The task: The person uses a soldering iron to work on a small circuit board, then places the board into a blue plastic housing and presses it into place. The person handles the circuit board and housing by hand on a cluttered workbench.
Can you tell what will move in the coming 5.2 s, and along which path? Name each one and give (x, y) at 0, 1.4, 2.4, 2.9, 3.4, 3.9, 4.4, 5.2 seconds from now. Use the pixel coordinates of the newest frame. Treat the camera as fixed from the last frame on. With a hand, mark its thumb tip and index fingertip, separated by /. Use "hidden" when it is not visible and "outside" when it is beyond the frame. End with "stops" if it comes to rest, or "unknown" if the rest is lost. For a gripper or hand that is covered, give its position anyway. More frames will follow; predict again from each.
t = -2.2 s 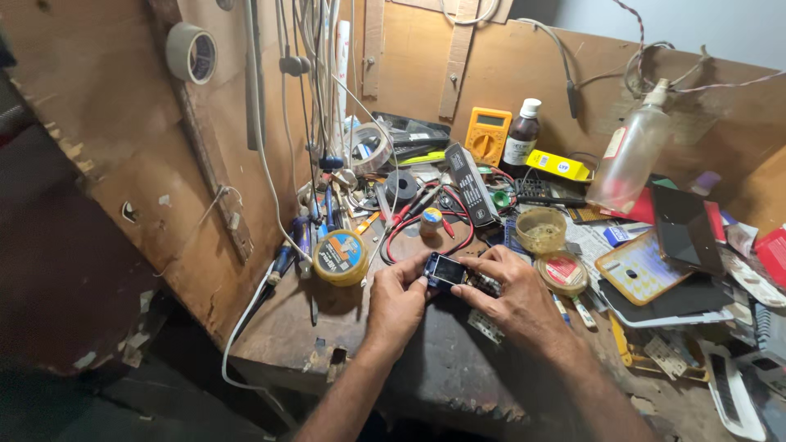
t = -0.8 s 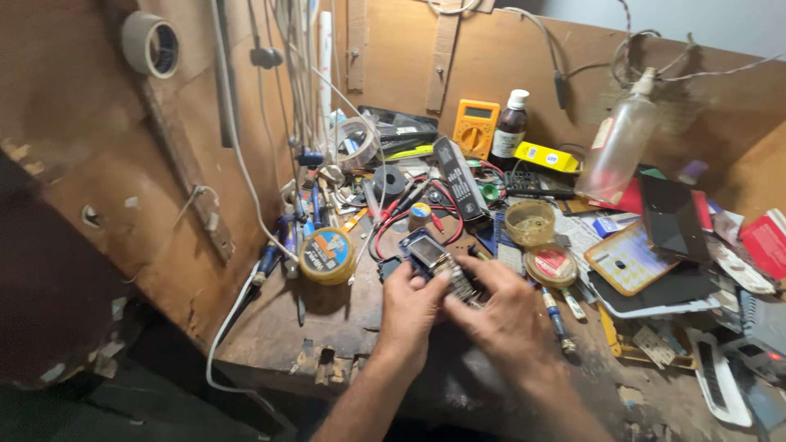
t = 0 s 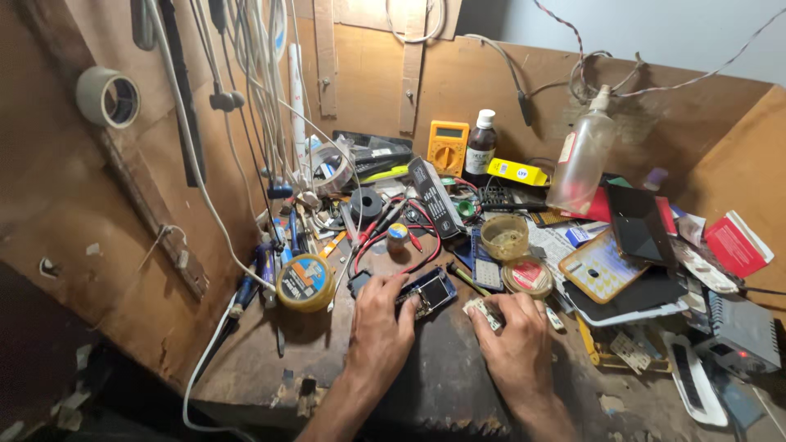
blue phone housing with circuit board and screen: (427, 295) (412, 300) (410, 296) (411, 295) (410, 299) stops
left hand: (413, 302)/(405, 277) (397, 322)/(375, 272) (394, 319)/(386, 277) (391, 316)/(387, 278) (387, 307)/(390, 281) (394, 316)/(389, 281) (395, 321)/(388, 279) (391, 315)/(389, 284)
right hand: (472, 312)/(486, 303) (412, 297)/(416, 287) (412, 283)/(418, 278) (409, 285)/(416, 280) (407, 287)/(415, 279) (408, 287)/(415, 279) (406, 293)/(410, 278) (397, 300)/(395, 291)

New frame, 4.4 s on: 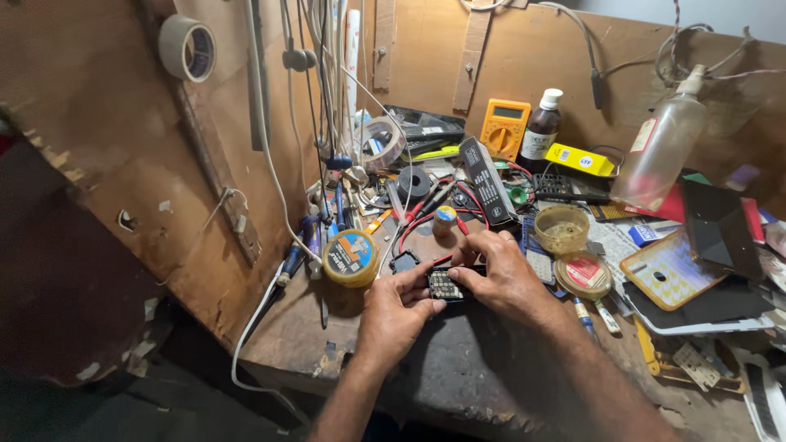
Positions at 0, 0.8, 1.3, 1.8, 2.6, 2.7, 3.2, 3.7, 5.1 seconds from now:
left hand: (441, 305)/(436, 261) (437, 298)/(437, 266) (434, 290)/(434, 264) (435, 292)/(435, 264) (435, 289)/(438, 266) (435, 289)/(438, 265) (436, 289)/(439, 266) (432, 290)/(439, 266) (429, 280)/(436, 269)
right hand: (455, 277)/(460, 262) (444, 283)/(441, 274) (460, 310)/(469, 276) (462, 310)/(473, 277) (465, 308)/(470, 275) (465, 309)/(470, 274) (470, 304)/(469, 275) (465, 303)/(466, 274) (463, 303)/(463, 273)

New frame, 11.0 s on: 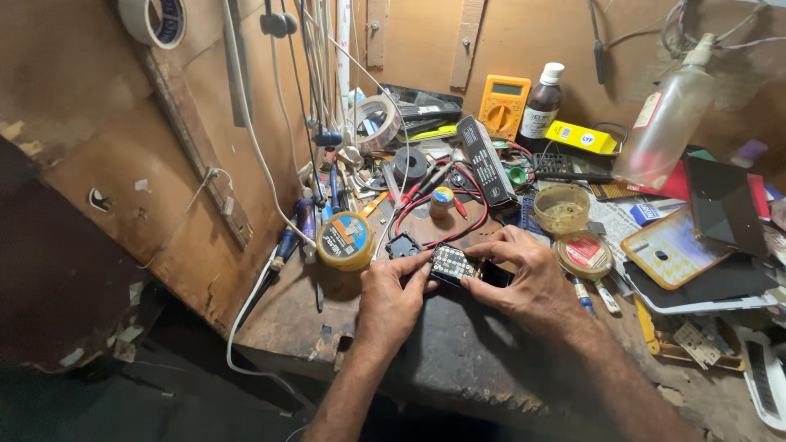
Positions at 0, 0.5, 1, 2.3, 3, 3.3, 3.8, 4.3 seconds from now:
blue phone housing with circuit board and screen: (468, 270) (467, 269) (468, 269) (469, 271) (462, 269) (454, 268) (461, 285) (460, 270)
left hand: (429, 266)/(435, 250) (427, 267)/(433, 250) (428, 267)/(432, 251) (431, 262)/(433, 251) (438, 265)/(433, 248) (441, 267)/(425, 252) (446, 245)/(433, 232) (466, 259)/(459, 227)
right hand: (466, 286)/(469, 256) (468, 287)/(469, 256) (467, 287)/(472, 259) (467, 287)/(469, 257) (458, 283)/(465, 257) (451, 284)/(462, 255) (489, 262)/(500, 246) (501, 257)/(505, 250)

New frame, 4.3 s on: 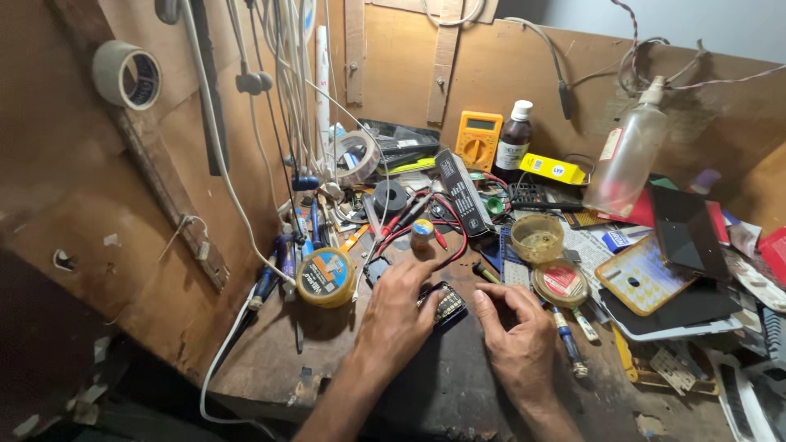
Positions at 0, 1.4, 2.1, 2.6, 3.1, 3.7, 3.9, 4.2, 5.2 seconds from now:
blue phone housing with circuit board and screen: (438, 308) (439, 289) (439, 287) (438, 287) (438, 289) (439, 287) (438, 291) (436, 291) (451, 295)
left hand: (443, 297)/(436, 265) (455, 305)/(433, 249) (450, 299)/(432, 250) (450, 300)/(432, 253) (450, 301)/(430, 253) (448, 302)/(431, 256) (454, 307)/(432, 254) (451, 306)/(425, 247) (461, 316)/(437, 250)
right hand: (477, 295)/(481, 287) (457, 265)/(464, 265) (458, 261)/(465, 269) (456, 265)/(461, 268) (456, 264)/(463, 269) (457, 264)/(464, 271) (473, 261)/(474, 269) (477, 275)/(477, 278) (458, 281)/(454, 292)

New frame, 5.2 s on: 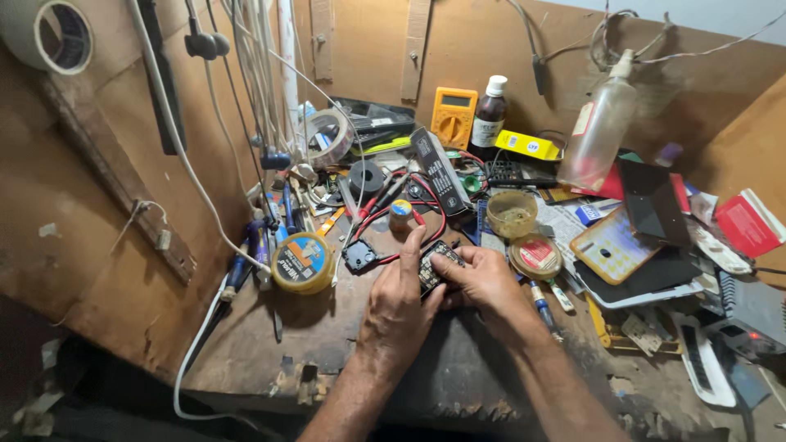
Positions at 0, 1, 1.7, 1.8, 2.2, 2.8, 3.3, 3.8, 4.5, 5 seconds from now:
blue phone housing with circuit board and screen: (432, 269) (462, 245) (431, 262) (431, 259) (432, 262) (436, 263) (436, 261) (430, 269) (426, 275) (431, 271)
left hand: (442, 289)/(416, 223) (422, 260)/(394, 228) (433, 268)/(434, 256) (434, 267)/(437, 255) (434, 269)/(439, 256) (435, 267)/(438, 260) (434, 269)/(442, 253) (428, 274)/(434, 266) (422, 278)/(411, 248) (436, 280)/(425, 244)
right hand: (439, 255)/(434, 266) (485, 262)/(480, 255) (444, 268)/(445, 271) (443, 268)/(442, 273) (438, 266)/(443, 275) (448, 263)/(444, 275) (436, 260)/(442, 274) (434, 263)/(440, 284) (464, 276)/(460, 284) (466, 278)/(461, 285)

